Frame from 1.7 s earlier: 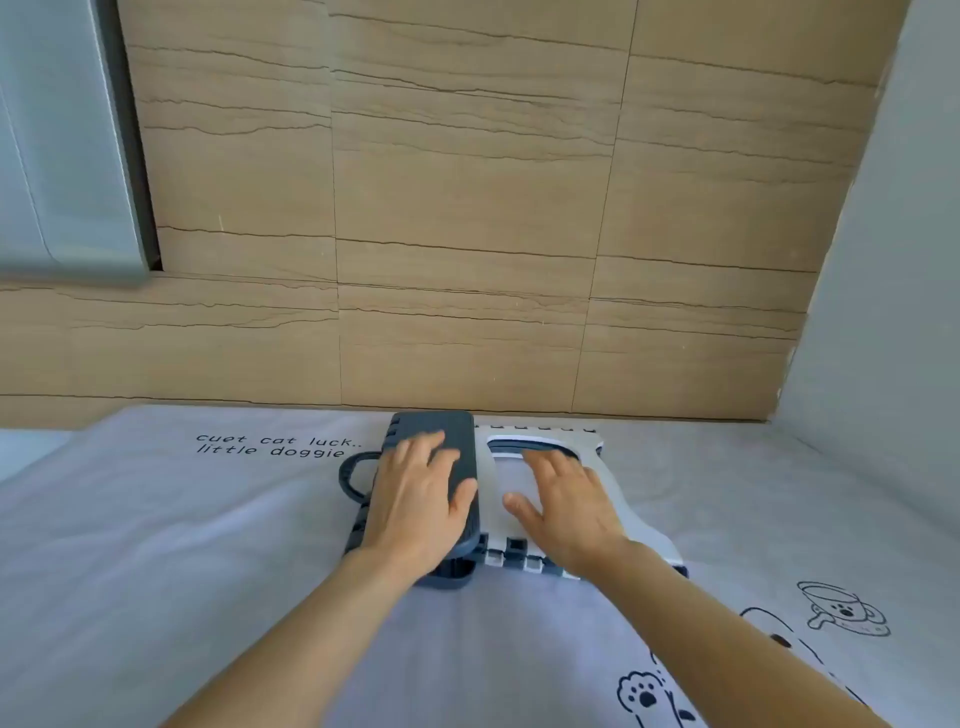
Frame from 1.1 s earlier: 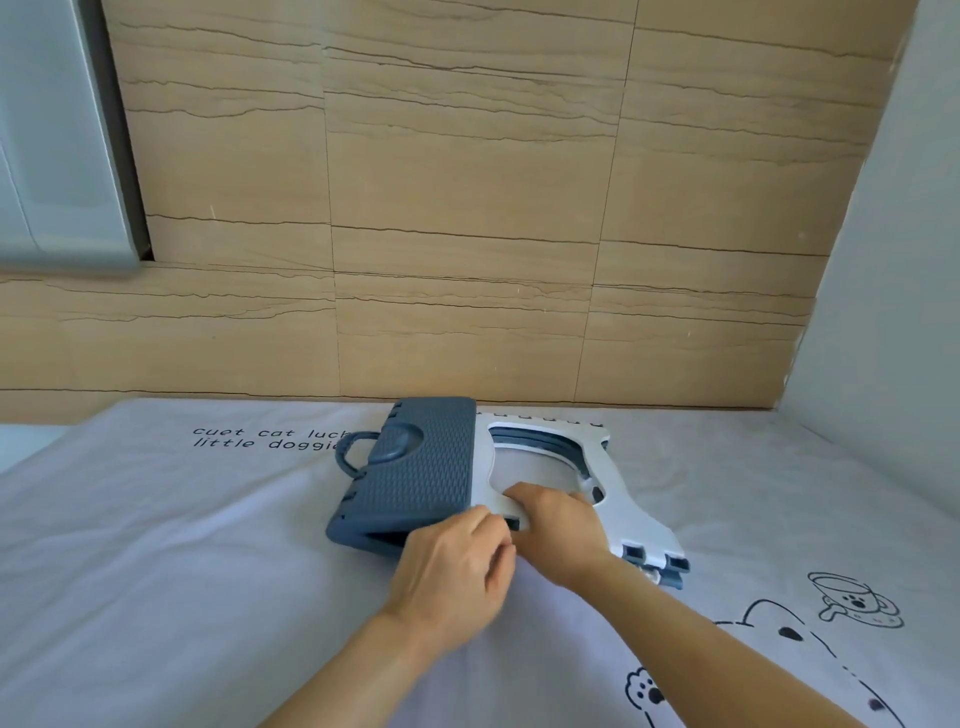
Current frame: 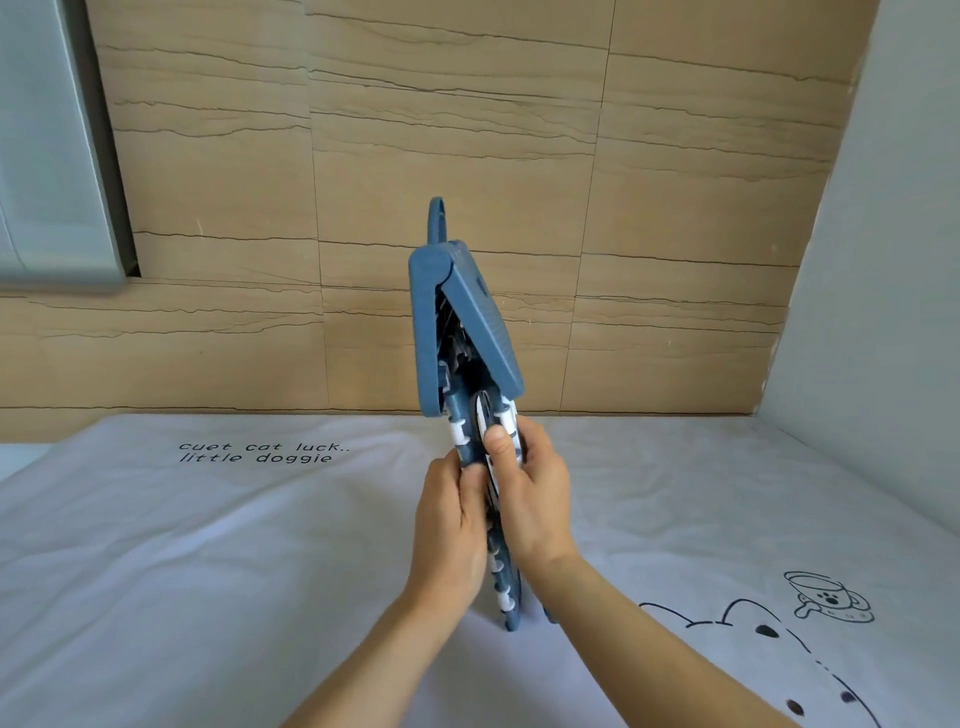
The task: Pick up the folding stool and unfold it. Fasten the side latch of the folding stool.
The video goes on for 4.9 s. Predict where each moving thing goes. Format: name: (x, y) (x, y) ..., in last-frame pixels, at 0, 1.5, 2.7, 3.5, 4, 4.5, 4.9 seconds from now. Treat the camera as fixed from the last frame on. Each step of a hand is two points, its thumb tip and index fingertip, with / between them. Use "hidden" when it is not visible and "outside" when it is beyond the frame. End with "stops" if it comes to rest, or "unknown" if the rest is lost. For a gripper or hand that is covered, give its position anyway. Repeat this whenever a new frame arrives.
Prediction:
blue and white folding stool: (480, 428) (520, 451) (517, 463) (549, 462) (543, 468) (550, 478) (548, 454)
left hand: (473, 459)/(495, 471) (418, 459)/(425, 451) (410, 461)/(421, 445) (459, 479)/(478, 450) unknown
right hand: (490, 426)/(482, 439) (628, 426)/(610, 457) (535, 352)/(484, 385) (602, 377)/(554, 401) (426, 420)/(393, 422) (442, 397)/(415, 403) (518, 408)/(491, 403)

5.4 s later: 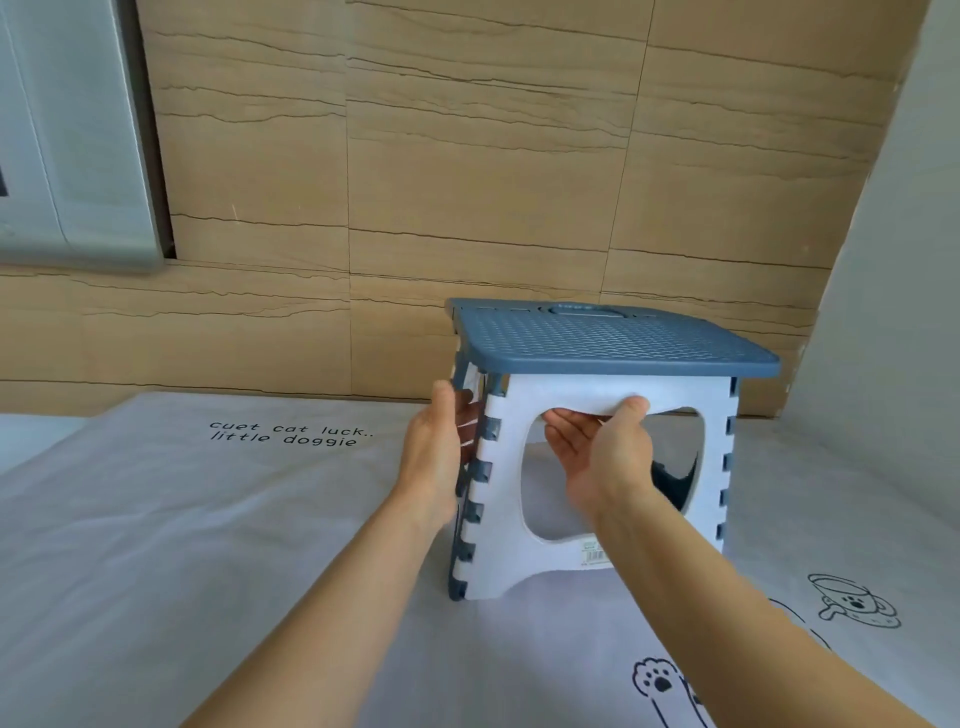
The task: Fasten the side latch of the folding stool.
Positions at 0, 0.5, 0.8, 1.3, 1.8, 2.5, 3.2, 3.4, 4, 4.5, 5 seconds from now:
blue and white folding stool: (600, 447) (593, 452) (590, 450) (574, 445) (566, 444) (563, 445) (555, 441) (551, 443) stops
left hand: (442, 381)/(487, 403) (455, 308)/(516, 363) (468, 312)/(499, 355) (456, 314)/(478, 345) (436, 295)/(436, 320) (563, 398)/(515, 342) (545, 390)/(521, 318) (536, 378)/(518, 320) (469, 393)/(397, 310) (466, 466)/(443, 422) (465, 516)/(431, 468)
right hand: (634, 394)/(562, 408) (644, 396)/(580, 413) (644, 398)/(581, 414) (611, 399)/(552, 411) (545, 366)/(548, 425) (557, 369)/(581, 322) (541, 367)/(576, 344) (546, 366)/(569, 338) (633, 397)/(709, 336) (637, 455)/(704, 412) (621, 486)/(644, 462)

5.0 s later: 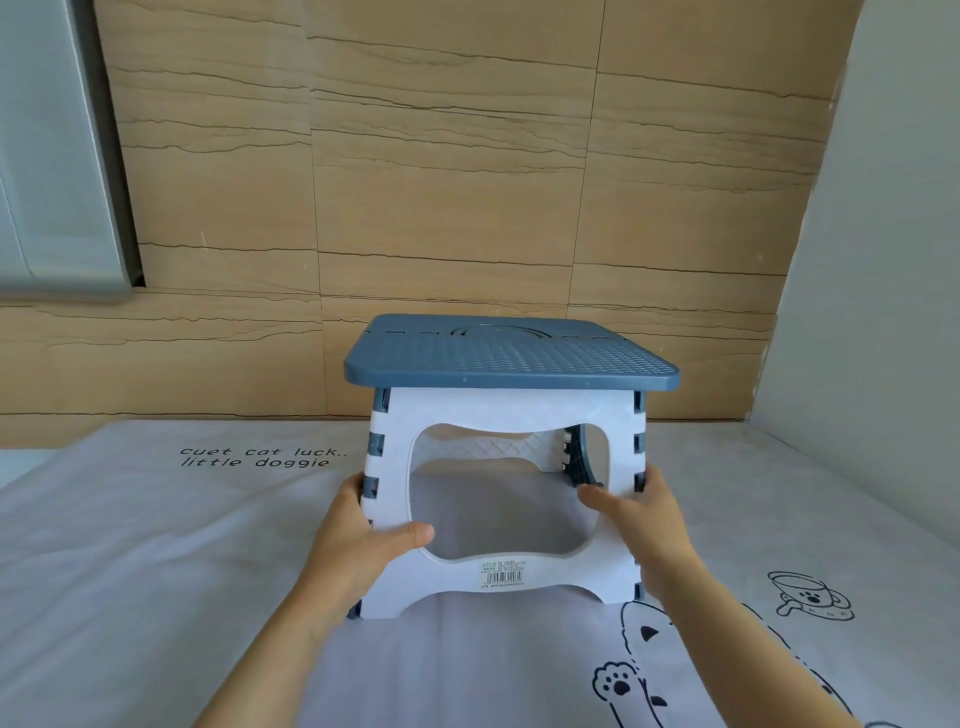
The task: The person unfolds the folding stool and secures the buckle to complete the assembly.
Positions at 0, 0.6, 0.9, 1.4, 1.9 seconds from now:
blue and white folding stool: (507, 456) (494, 447) (480, 435) (479, 427) (480, 426)
left hand: (427, 531)/(393, 485) (415, 515)/(383, 467) (405, 497)/(376, 454) (403, 487)/(379, 448) (404, 485)/(380, 449)
right hand: (580, 494)/(603, 470) (570, 491)/(587, 457) (555, 479)/(570, 446) (552, 467)/(568, 434) (548, 461)/(567, 436)

